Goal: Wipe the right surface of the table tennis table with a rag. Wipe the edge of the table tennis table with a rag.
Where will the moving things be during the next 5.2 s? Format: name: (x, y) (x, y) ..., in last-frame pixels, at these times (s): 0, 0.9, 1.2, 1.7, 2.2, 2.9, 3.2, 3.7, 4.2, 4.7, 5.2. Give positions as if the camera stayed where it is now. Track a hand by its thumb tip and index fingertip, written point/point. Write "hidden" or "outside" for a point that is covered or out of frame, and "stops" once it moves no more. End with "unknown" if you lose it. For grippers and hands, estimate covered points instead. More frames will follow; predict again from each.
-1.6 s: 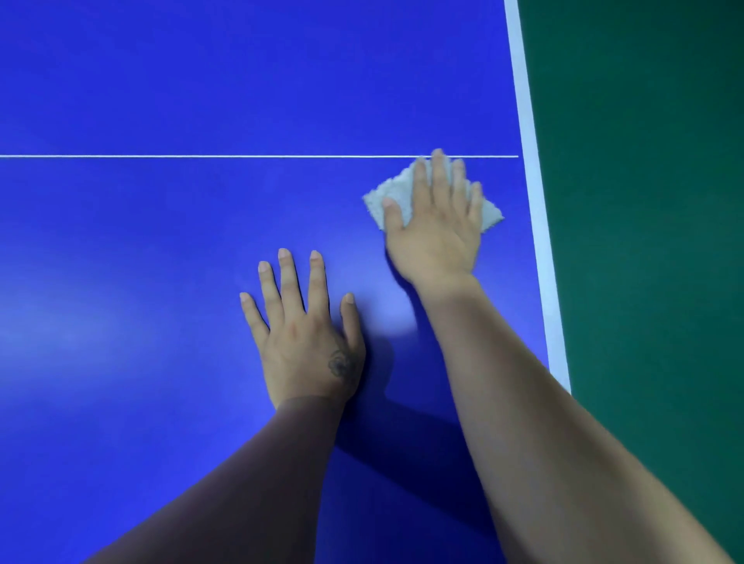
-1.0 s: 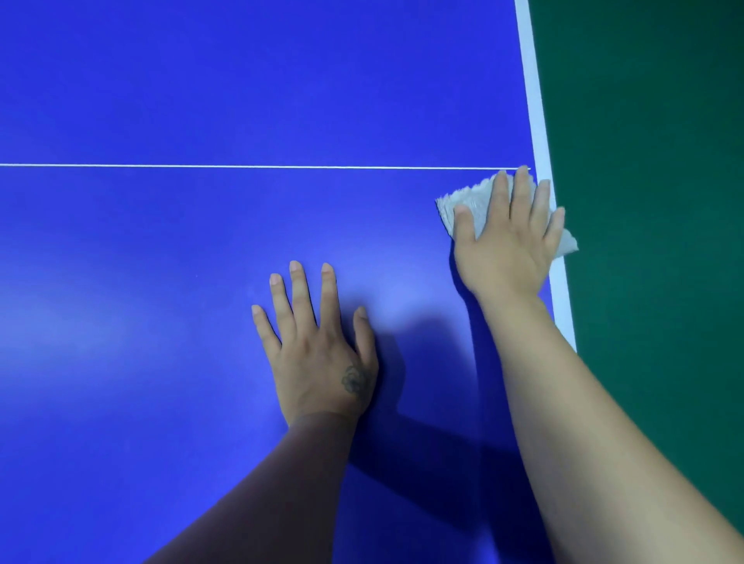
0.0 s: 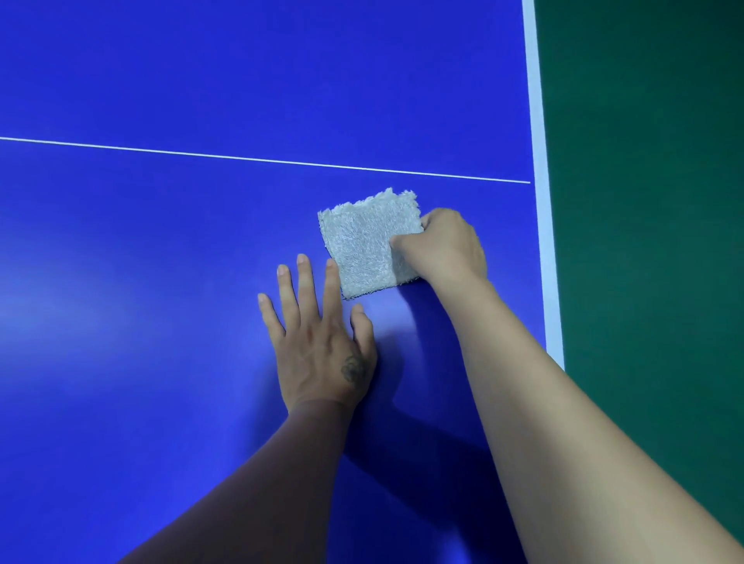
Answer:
small light grey rag: (374, 242) (434, 421) hidden hidden hidden hidden hidden hidden hidden hidden hidden
left hand: (352, 307)/(322, 264) (349, 415)/(357, 415) unknown
right hand: (408, 246)/(422, 243) (496, 451)/(491, 425) unknown

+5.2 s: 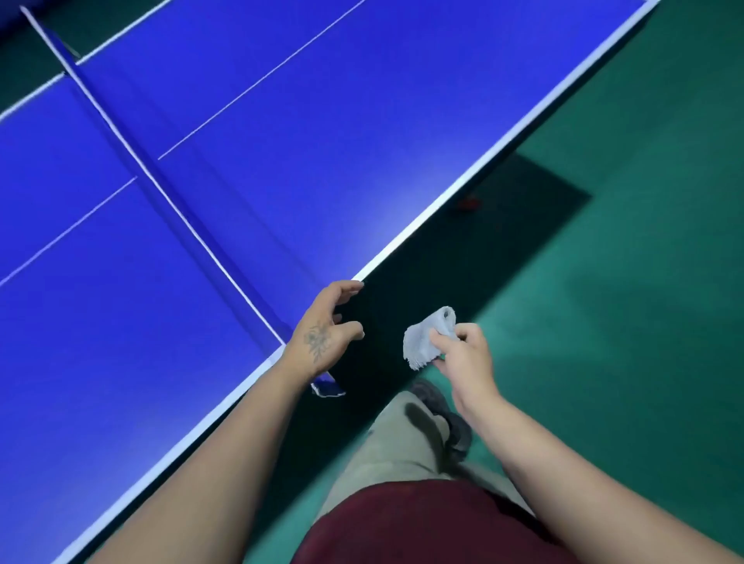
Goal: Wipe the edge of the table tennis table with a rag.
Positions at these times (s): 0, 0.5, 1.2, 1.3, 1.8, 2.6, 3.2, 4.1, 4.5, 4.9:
small light grey rag: (428, 337) (387, 357) (331, 320) (322, 311) (326, 311) (360, 283) (375, 265) (439, 206) (450, 194) (487, 161)
left hand: (358, 333)/(365, 290) (311, 313)/(336, 283) (342, 262)/(358, 254) (347, 254)/(362, 243) (353, 251)/(365, 231) (354, 249)/(367, 232) (426, 184)/(429, 168) (429, 179)/(430, 156) stops
right hand: (430, 334)/(441, 341) (385, 353)/(394, 367) (327, 320)/(335, 327) (316, 313)/(315, 312) (338, 308)/(349, 324) (365, 277)/(382, 281) (381, 260)/(399, 264) (446, 200)/(459, 205) (455, 189)/(470, 195) (492, 154)/(501, 160)

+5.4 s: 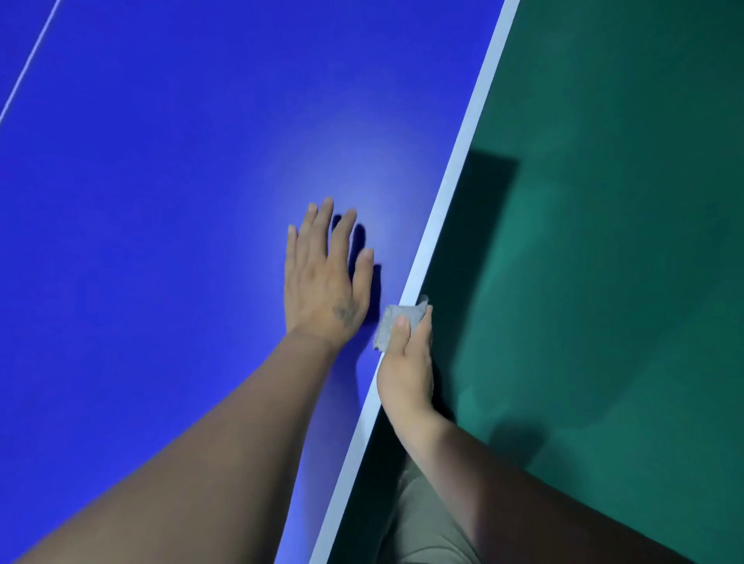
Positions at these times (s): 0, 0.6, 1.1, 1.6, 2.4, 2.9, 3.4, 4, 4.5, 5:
small light grey rag: (400, 323) (429, 247) (454, 175) (458, 156) (492, 53) (494, 49) outside outside outside outside
left hand: (362, 246)/(345, 213) (428, 124)/(421, 94) (430, 120)/(423, 85) (429, 119)/(423, 84) (431, 117)/(424, 82) outside outside outside outside outside
right hand: (407, 317)/(430, 301) (437, 239)/(456, 228) (463, 163)/(454, 171) (460, 137)/(447, 157) (504, 35)/(513, 49) (502, 31)/(520, 34) outside outside outside outside

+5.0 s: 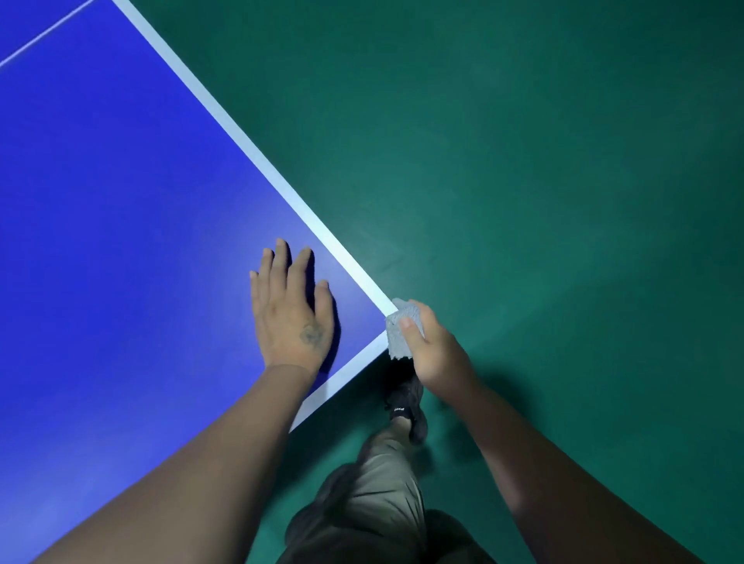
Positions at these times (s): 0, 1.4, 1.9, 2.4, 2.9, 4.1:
small light grey rag: (403, 328) (300, 208) (278, 185) (288, 194) (253, 154) (193, 86)
left hand: (315, 280)/(303, 253) (317, 266)/(288, 232) (233, 188)/(228, 178) (206, 133)/(168, 127) (198, 142)/(170, 133) (136, 84)/(118, 82)
right hand: (406, 317)/(401, 303) (295, 196)/(301, 195) (271, 169)/(281, 178) (281, 179)/(286, 173) (247, 139)/(255, 134) (182, 70)/(200, 79)

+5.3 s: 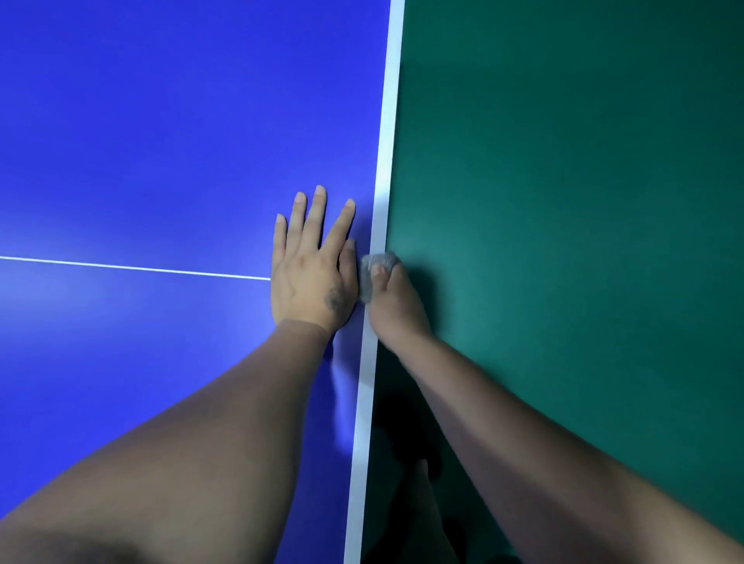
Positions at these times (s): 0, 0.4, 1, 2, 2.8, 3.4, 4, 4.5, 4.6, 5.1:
small light grey rag: (377, 273) (378, 271) (380, 224) (392, 115) (394, 40) (395, 53) outside outside outside outside
left hand: (341, 237)/(343, 200) (341, 239)/(343, 200) (343, 236)/(343, 198) (353, 79)/(342, 60) (349, 76)/(334, 40) outside outside outside outside outside
right hand: (377, 265)/(377, 270) (376, 261)/(377, 269) (376, 212)/(389, 207) (388, 104)/(383, 133) (396, 22)/(386, 52) (397, 35)/(410, 42) outside outside outside outside

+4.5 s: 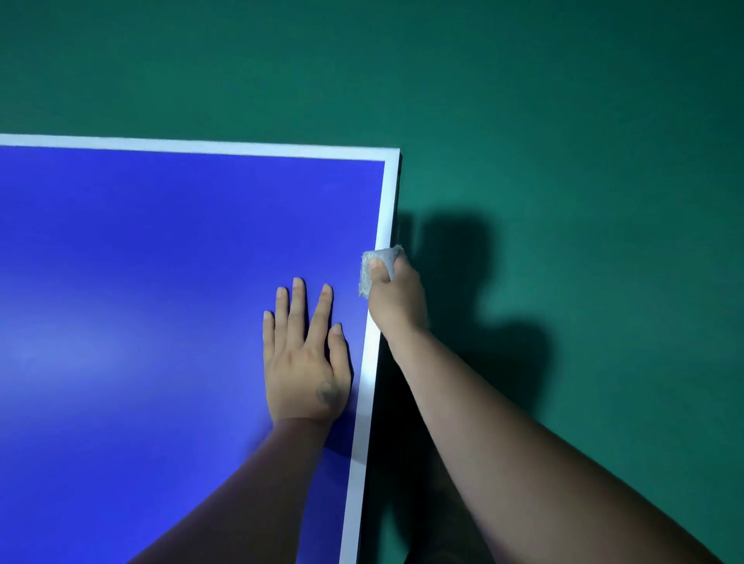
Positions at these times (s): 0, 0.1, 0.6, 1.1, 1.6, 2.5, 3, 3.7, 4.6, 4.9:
small light grey rag: (379, 267) (381, 250) (381, 261) (389, 214) (395, 158) (382, 161) (293, 165) (273, 164) (210, 153) (213, 155)
left hand: (327, 326)/(317, 287) (327, 327)/(317, 288) (327, 327)/(318, 289) (321, 306)/(310, 287) (276, 146)/(231, 156) (266, 159)/(223, 156) (250, 178)/(210, 186) (248, 178)/(211, 188) (242, 179)/(209, 187) (133, 161)/(110, 169)
right hand: (376, 256)/(388, 249) (378, 240)/(382, 242) (377, 251)/(386, 245) (384, 210)/(401, 191) (394, 149)/(392, 141) (377, 150)/(366, 154) (286, 154)/(282, 158) (259, 152)/(255, 154) (195, 146)/(206, 161) (200, 147)/(194, 148)

